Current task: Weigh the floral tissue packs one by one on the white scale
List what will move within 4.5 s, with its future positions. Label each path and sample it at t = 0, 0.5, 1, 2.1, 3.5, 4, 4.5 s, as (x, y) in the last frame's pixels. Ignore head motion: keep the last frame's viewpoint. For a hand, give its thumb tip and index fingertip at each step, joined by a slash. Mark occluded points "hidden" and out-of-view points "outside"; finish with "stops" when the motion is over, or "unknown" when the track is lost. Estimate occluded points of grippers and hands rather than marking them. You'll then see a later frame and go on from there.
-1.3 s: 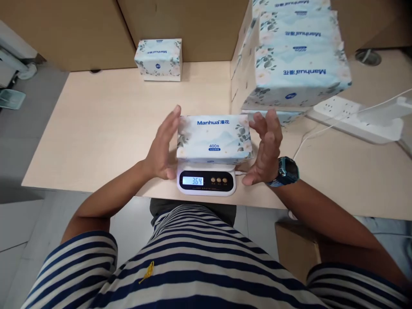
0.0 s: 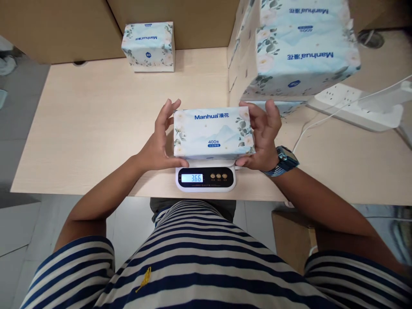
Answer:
left hand: (181, 166)/(172, 98) (180, 177)/(167, 101) (182, 175)/(168, 102) (184, 173)/(169, 101) (186, 173)/(169, 101) (188, 167)/(173, 102) (186, 166)/(167, 105)
right hand: (235, 175)/(269, 103) (232, 178)/(264, 104) (235, 178)/(266, 103) (235, 177)/(257, 101) (232, 175)/(267, 103) (229, 170)/(258, 100) (221, 156)/(247, 105)

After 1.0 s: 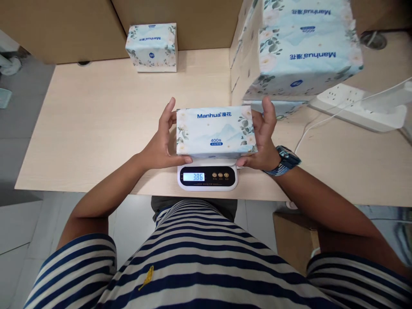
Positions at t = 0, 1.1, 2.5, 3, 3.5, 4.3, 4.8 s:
left hand: (185, 173)/(171, 101) (187, 171)/(173, 100) (188, 171)/(173, 100) (190, 166)/(176, 101) (188, 164)/(170, 104) (185, 164)/(166, 98) (190, 165)/(171, 98)
right hand: (237, 176)/(269, 102) (237, 176)/(260, 100) (234, 174)/(270, 102) (231, 168)/(261, 99) (224, 155)/(250, 104) (222, 160)/(248, 100) (217, 162)/(251, 94)

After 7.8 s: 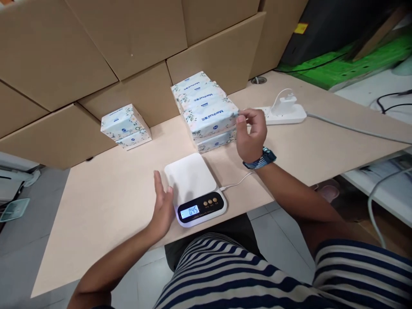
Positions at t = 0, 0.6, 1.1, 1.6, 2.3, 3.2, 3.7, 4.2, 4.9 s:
floral tissue pack: (212, 118) (191, 147) (184, 171) (186, 168) (183, 171) stops
left hand: (167, 182)/(154, 166) (176, 200)/(161, 155) (159, 199)/(161, 171) (154, 179)/(158, 159) (154, 172)/(155, 158) (152, 178)/(159, 158) (153, 182)/(159, 159) (152, 181)/(157, 160) (150, 194)/(144, 171)
right hand: (242, 117)/(239, 117) (231, 156)/(224, 133) (209, 150)/(209, 150) (219, 144)/(211, 142) (223, 143)/(212, 143) (225, 141)/(212, 141) (225, 140)/(213, 136) (218, 140)/(211, 137) (222, 160)/(218, 141)

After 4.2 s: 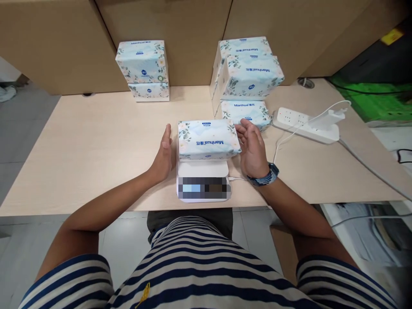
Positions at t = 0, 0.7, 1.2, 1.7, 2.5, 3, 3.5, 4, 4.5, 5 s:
floral tissue pack: (208, 139) (208, 139) (165, 110) (146, 113) (146, 110) (147, 108) (148, 107) stops
left hand: (160, 141)/(169, 121) (156, 154)/(153, 127) (132, 149)/(125, 98) (130, 118)/(134, 113) (141, 122)/(127, 109) (136, 120)/(122, 106) (137, 121)/(130, 109) stops
right hand: (251, 123)/(237, 119) (246, 145)/(247, 125) (178, 144)/(183, 97) (161, 121)/(157, 114) (160, 117)/(160, 112) (159, 116)/(161, 111) (160, 114)/(161, 109) stops

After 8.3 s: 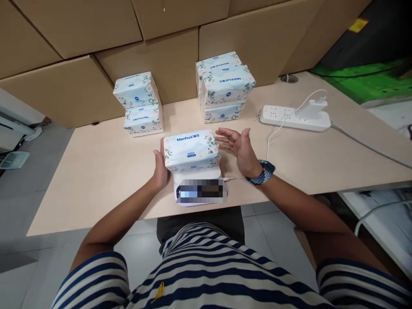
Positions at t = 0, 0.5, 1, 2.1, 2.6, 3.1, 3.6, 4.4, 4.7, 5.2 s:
right hand: (249, 123)/(213, 128) (240, 134)/(215, 122) (233, 136)/(213, 125) (232, 140)/(213, 126) (237, 137)/(218, 124) (243, 140)/(224, 122) (242, 139)/(231, 120) (231, 143)/(224, 125) (240, 139)/(228, 120) (240, 139)/(228, 120)

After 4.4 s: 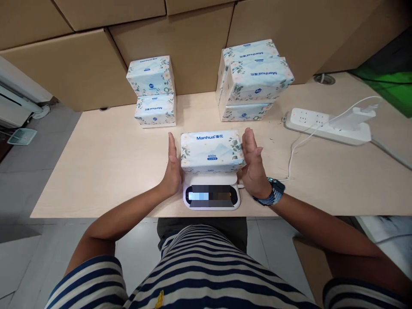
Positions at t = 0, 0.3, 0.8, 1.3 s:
right hand: (256, 148)/(248, 125) (269, 144)/(253, 121) (269, 144)/(254, 121) (267, 146)/(252, 121)

